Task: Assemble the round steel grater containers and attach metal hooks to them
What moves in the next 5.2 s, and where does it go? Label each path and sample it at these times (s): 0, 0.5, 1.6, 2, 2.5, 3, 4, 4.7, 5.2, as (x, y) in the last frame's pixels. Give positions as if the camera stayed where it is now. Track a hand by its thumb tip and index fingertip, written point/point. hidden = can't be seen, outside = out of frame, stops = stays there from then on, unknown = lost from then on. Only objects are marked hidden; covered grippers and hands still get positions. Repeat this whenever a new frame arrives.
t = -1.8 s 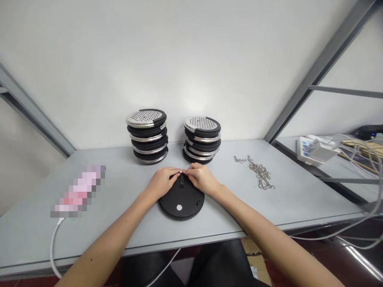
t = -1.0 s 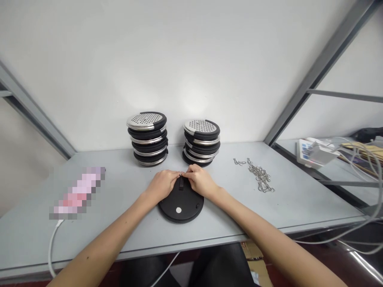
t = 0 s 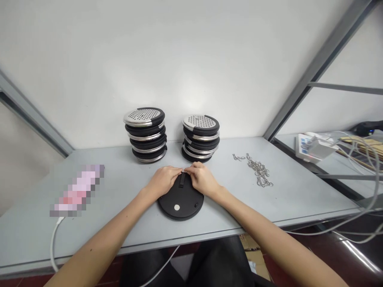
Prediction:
round steel grater container with black base: (180, 196) (183, 195) (183, 195) (180, 193) (175, 189) (174, 186) (170, 166) (171, 179) (146, 182)
small metal hook: (183, 171) (184, 170) (187, 170) (188, 168) (182, 165) (182, 165) hidden hidden (168, 180)
left hand: (179, 173)/(185, 174) (187, 182)/(187, 173) (186, 178)/(189, 175) (185, 177)/(184, 165) (182, 180)/(177, 163) (182, 210)/(187, 183) (164, 173)/(152, 153) (176, 199)/(171, 163) (150, 195)/(144, 169)
right hand: (190, 172)/(182, 172) (190, 172)/(183, 172) (192, 171)/(189, 174) (194, 166)/(188, 163) (189, 171)/(187, 171) (188, 171)/(186, 176) (189, 166)/(191, 163) (184, 170)/(184, 173) (190, 167)/(188, 167)

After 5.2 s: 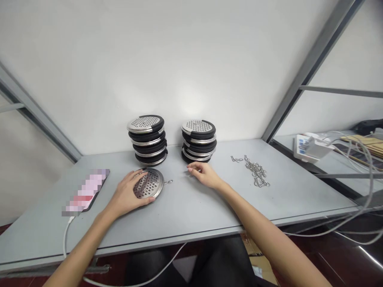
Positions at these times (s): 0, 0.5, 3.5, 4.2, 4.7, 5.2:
round steel grater container with black base: (148, 184) (125, 184) (121, 160) (120, 161) (135, 157) (134, 157)
tall stack of steel and black grater containers: (147, 140) (147, 140) (160, 140) (164, 140) stops
left hand: (152, 196)/(146, 172) (129, 186)/(120, 178) (148, 148)/(149, 145) (146, 157)/(139, 154) (154, 159)/(149, 156) (154, 161)/(150, 155)
right hand: (189, 169)/(187, 170) (188, 172)/(186, 173) (218, 155)/(224, 149) (202, 161)/(208, 153) (203, 159)/(207, 150) (205, 149)/(214, 131)

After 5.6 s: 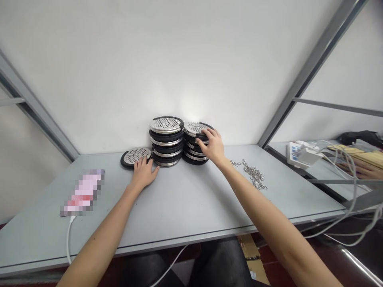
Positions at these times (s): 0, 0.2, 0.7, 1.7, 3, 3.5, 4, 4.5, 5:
round steel grater container with black base: (199, 131) (200, 129) (203, 136) (178, 180) (174, 171) (177, 183) (178, 186) (174, 182) (180, 179)
left hand: (157, 167)/(152, 160) (157, 167)/(152, 160) (157, 167)/(151, 158) (172, 176)/(174, 168) (166, 167)/(170, 170) (168, 169)/(169, 168) (182, 193)/(181, 174) (170, 185)/(165, 166) (172, 176)/(174, 169)
right hand: (198, 139)/(201, 131) (200, 136)/(203, 130) (218, 152)/(219, 139) (194, 192)/(189, 180) (210, 176)/(205, 174) (211, 173)/(206, 171) (211, 169)/(209, 165) (215, 167)/(211, 161) (215, 168)/(217, 165)

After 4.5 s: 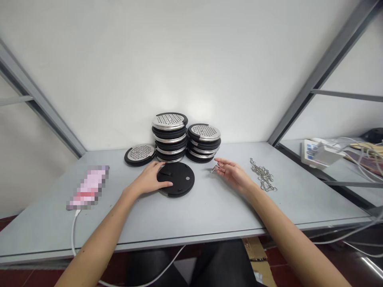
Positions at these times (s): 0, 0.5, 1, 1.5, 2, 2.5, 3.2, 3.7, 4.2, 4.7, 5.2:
round steel grater container with black base: (176, 179) (182, 177) (186, 180) (186, 181) (184, 181) (188, 181) (188, 182) (188, 181) (188, 182) (188, 181) (191, 187)
small metal hook: (215, 167) (215, 166) (218, 166) (199, 165) (181, 163) (185, 162) (186, 167) (184, 164) (185, 163) (188, 162) (188, 165)
left hand: (171, 183)/(167, 164) (173, 174)/(177, 167) (178, 180)/(179, 171) (176, 181)/(179, 173) (172, 176)/(179, 173) (177, 173)/(180, 171) (178, 169)/(180, 165) (177, 165)/(180, 165) (180, 165)/(182, 165) (180, 171)/(182, 168) (183, 175)/(185, 171)
right hand: (219, 165)/(215, 159) (219, 167)/(221, 164) (219, 167)/(221, 162) (199, 166)/(199, 160) (181, 159)/(180, 160) (185, 163)/(184, 159) (186, 168)/(183, 160) (188, 160)/(184, 164) (187, 159)/(185, 160) (190, 160)/(185, 159) (191, 165)/(187, 165)

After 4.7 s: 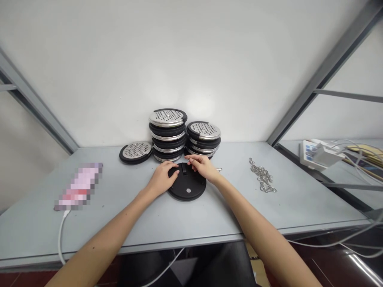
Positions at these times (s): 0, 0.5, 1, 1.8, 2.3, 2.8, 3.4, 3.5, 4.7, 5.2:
round steel grater container with black base: (187, 181) (189, 187) stops
small metal hook: (187, 161) (187, 164) (186, 167) (186, 167) (186, 167) (186, 168) (188, 167) (188, 167) (192, 167) (194, 167)
left hand: (178, 171)/(180, 167) (181, 175)/(183, 170) (181, 176)/(185, 165) (181, 176)/(186, 167) (182, 176)/(186, 167) (181, 176)/(187, 169) (181, 175)/(190, 168) (181, 175)/(190, 168) (181, 174)/(186, 169) (181, 174)/(185, 169)
right hand: (189, 160)/(184, 158) (189, 164)/(185, 164) (189, 167)/(186, 167) (191, 168)/(183, 167) (192, 168)/(183, 167) (194, 169)/(184, 168) (195, 169)/(188, 169) (195, 168)/(188, 168) (195, 164)/(192, 157) (197, 165)/(194, 163)

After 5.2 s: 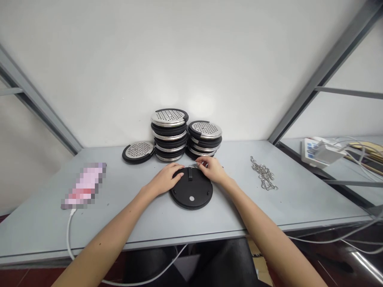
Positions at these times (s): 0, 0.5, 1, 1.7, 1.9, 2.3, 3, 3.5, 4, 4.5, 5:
round steel grater container with black base: (191, 187) (190, 188) (188, 172) (178, 170) (182, 172) (181, 174) (184, 168) (184, 163) (187, 170) (188, 168) (183, 170)
small metal hook: (195, 166) (193, 168) hidden hidden hidden hidden hidden (191, 189) (187, 190) (187, 188) hidden
left hand: (183, 173)/(186, 168) (195, 205)/(200, 181) (187, 182)/(195, 171) (166, 160)/(170, 149) (173, 166)/(171, 148) (172, 159)/(173, 154) (190, 192)/(197, 179) (183, 180)/(193, 171) (182, 182)/(185, 166) (181, 183)/(188, 167) (182, 180)/(192, 172)
right hand: (198, 164)/(195, 162) (193, 170)/(193, 169) (201, 155)/(194, 163) (194, 164)/(190, 166) (196, 160)/(195, 166) (197, 164)/(195, 169) (199, 161)/(193, 163) (199, 155)/(194, 162) (202, 150)/(193, 168) (199, 160)/(199, 161) (194, 163)/(194, 165)

